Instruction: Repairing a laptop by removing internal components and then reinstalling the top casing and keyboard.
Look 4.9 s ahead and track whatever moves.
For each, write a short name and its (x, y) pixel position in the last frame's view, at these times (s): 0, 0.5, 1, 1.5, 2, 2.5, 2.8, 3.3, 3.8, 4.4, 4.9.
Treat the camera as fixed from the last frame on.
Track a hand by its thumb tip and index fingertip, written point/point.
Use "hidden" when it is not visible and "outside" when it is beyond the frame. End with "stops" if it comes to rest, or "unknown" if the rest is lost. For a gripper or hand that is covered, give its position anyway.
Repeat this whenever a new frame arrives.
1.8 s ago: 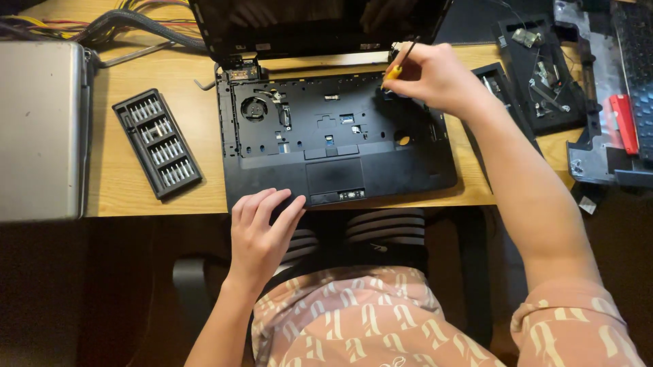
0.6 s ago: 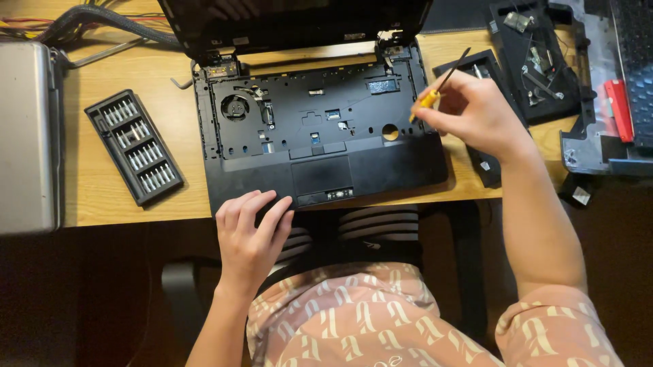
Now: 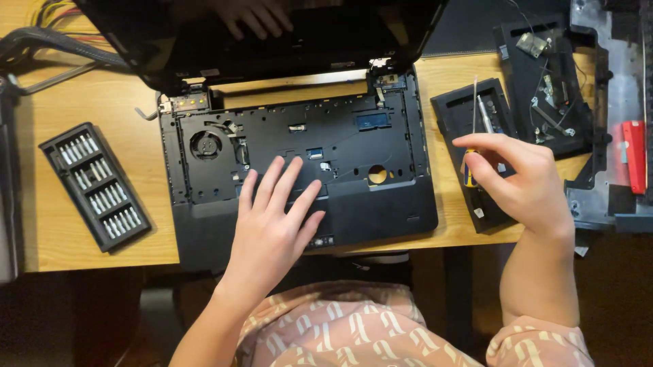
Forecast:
yellow and blue screwdriver: (471, 155) (474, 145) (485, 160) (414, 198) (410, 191) (463, 154) (457, 163) (409, 160) (382, 124) (385, 206) (432, 218)
left hand: (318, 215)/(313, 185) (322, 224)/(318, 184) (321, 266)/(326, 217) (333, 258)/(323, 210) (337, 257)/(327, 214) (315, 232)/(308, 212) (316, 233)/(311, 212) (315, 232)/(311, 214) (316, 232)/(313, 213) (314, 226)/(308, 204) (312, 224)/(309, 203)
right hand: (469, 155)/(464, 139) (475, 154)/(475, 132) (486, 177)/(484, 156) (400, 205)/(405, 187) (405, 190)/(413, 176) (443, 161)/(474, 136) (428, 165)/(442, 153) (395, 167)/(397, 147) (377, 130)/(371, 114) (372, 205)/(371, 193) (425, 217)/(434, 207)

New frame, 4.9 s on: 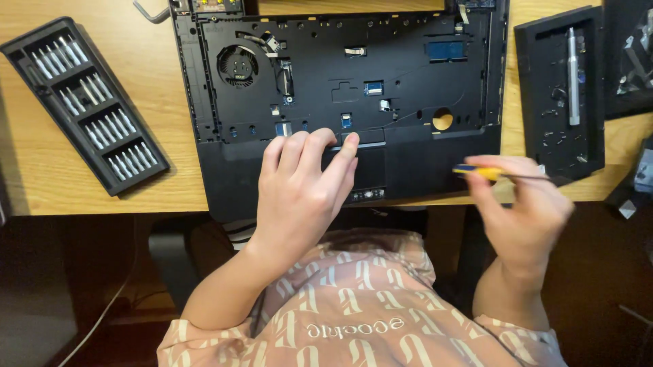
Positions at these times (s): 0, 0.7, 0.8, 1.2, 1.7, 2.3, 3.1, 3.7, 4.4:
yellow and blue screwdriver: (491, 173) (486, 167) (482, 171) (350, 203) (298, 242) (446, 213) (526, 198) (520, 194) (575, 129)
left hand: (351, 164)/(353, 138) (345, 164)/(346, 141) (339, 170)/(339, 148) (287, 212)/(278, 207) (260, 210)/(250, 209) (259, 215)/(251, 213) (309, 167)/(296, 133) (277, 159)/(276, 126) (279, 166)/(280, 141)
right hand: (483, 171)/(496, 161) (453, 165)/(467, 150) (447, 169)/(464, 154) (344, 204)/(340, 188) (280, 234)/(276, 227) (430, 205)/(434, 199) (512, 180)/(512, 175) (523, 187)/(524, 182) (568, 121)/(571, 117)

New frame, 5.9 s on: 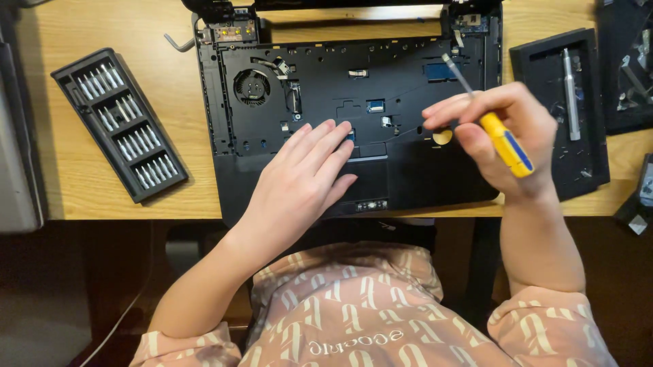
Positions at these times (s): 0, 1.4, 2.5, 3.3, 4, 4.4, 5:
yellow and blue screwdriver: (493, 127) (421, 135) (425, 143) (427, 137) (421, 147) stops
left hand: (350, 180)/(346, 144) (346, 191)/(339, 145) (362, 169)/(365, 128) (352, 134)/(369, 119) (345, 140)/(364, 113) stops
right hand: (464, 118)/(470, 109) (414, 133)/(385, 110) (411, 143)/(385, 120) (409, 133)/(394, 115) (404, 144)/(380, 120) stops

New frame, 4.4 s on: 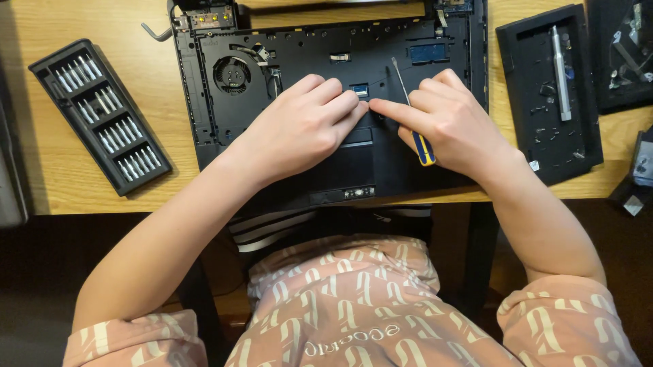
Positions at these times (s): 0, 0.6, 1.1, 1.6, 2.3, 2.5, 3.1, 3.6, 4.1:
yellow and blue screwdriver: (417, 133) (421, 131) (431, 130) (455, 108) (457, 96) (456, 94) (450, 90) (450, 94) (451, 97)
left hand: (341, 128)/(360, 98) (341, 128)/(360, 98) (341, 128)/(359, 99) (339, 128)/(358, 101) (331, 125)/(368, 105) (328, 127)/(367, 106) (341, 155)/(343, 106) (347, 168)/(341, 111) (356, 150)/(349, 101)
right hand: (402, 130)/(376, 104) (405, 126)/(380, 103) (412, 126)/(380, 105) (426, 94)/(410, 103) (430, 101)/(414, 107) (428, 101)/(417, 102) (429, 96)/(420, 100) (423, 99)/(416, 101) (427, 101)/(417, 100)

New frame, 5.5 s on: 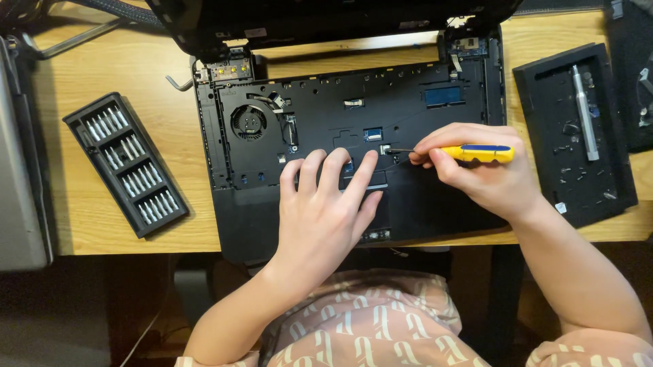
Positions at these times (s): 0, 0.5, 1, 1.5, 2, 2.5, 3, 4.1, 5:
right hand: (431, 152)/(423, 148) (433, 151)/(424, 149) (428, 158)/(421, 154) (428, 157)/(421, 153) (433, 154)/(425, 152) (433, 155)/(428, 151) (432, 159)/(426, 153) (431, 164)/(424, 157) (430, 166)/(423, 159)

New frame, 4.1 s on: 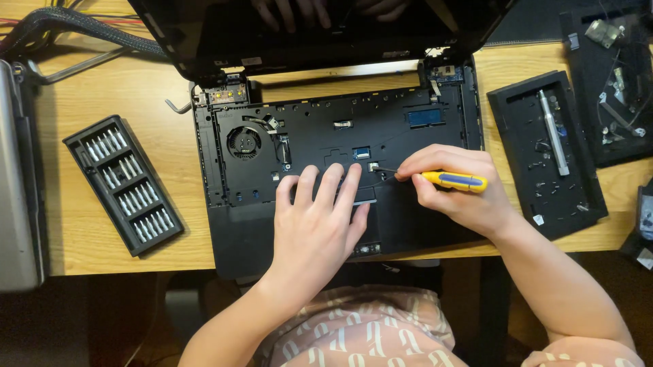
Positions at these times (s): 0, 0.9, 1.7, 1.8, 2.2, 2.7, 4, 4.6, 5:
yellow and blue screwdriver: (437, 177) (437, 178) (426, 109) (423, 104) (422, 106) (409, 95) (369, 182) (371, 182) (428, 165)
left hand: (365, 206)/(355, 167) (367, 206)/(359, 169) (331, 157)/(344, 118) (329, 156)/(343, 117) (323, 158)/(339, 127) (317, 159)/(340, 128) (314, 154)/(341, 123) stops
right hand: (414, 179)/(407, 171) (414, 180)/(407, 173) (405, 111)/(395, 109) (404, 107)/(393, 105) (402, 116)/(391, 113) (387, 107)/(380, 109) (360, 173)/(360, 157) (363, 169)/(364, 156) (414, 154)/(409, 142)

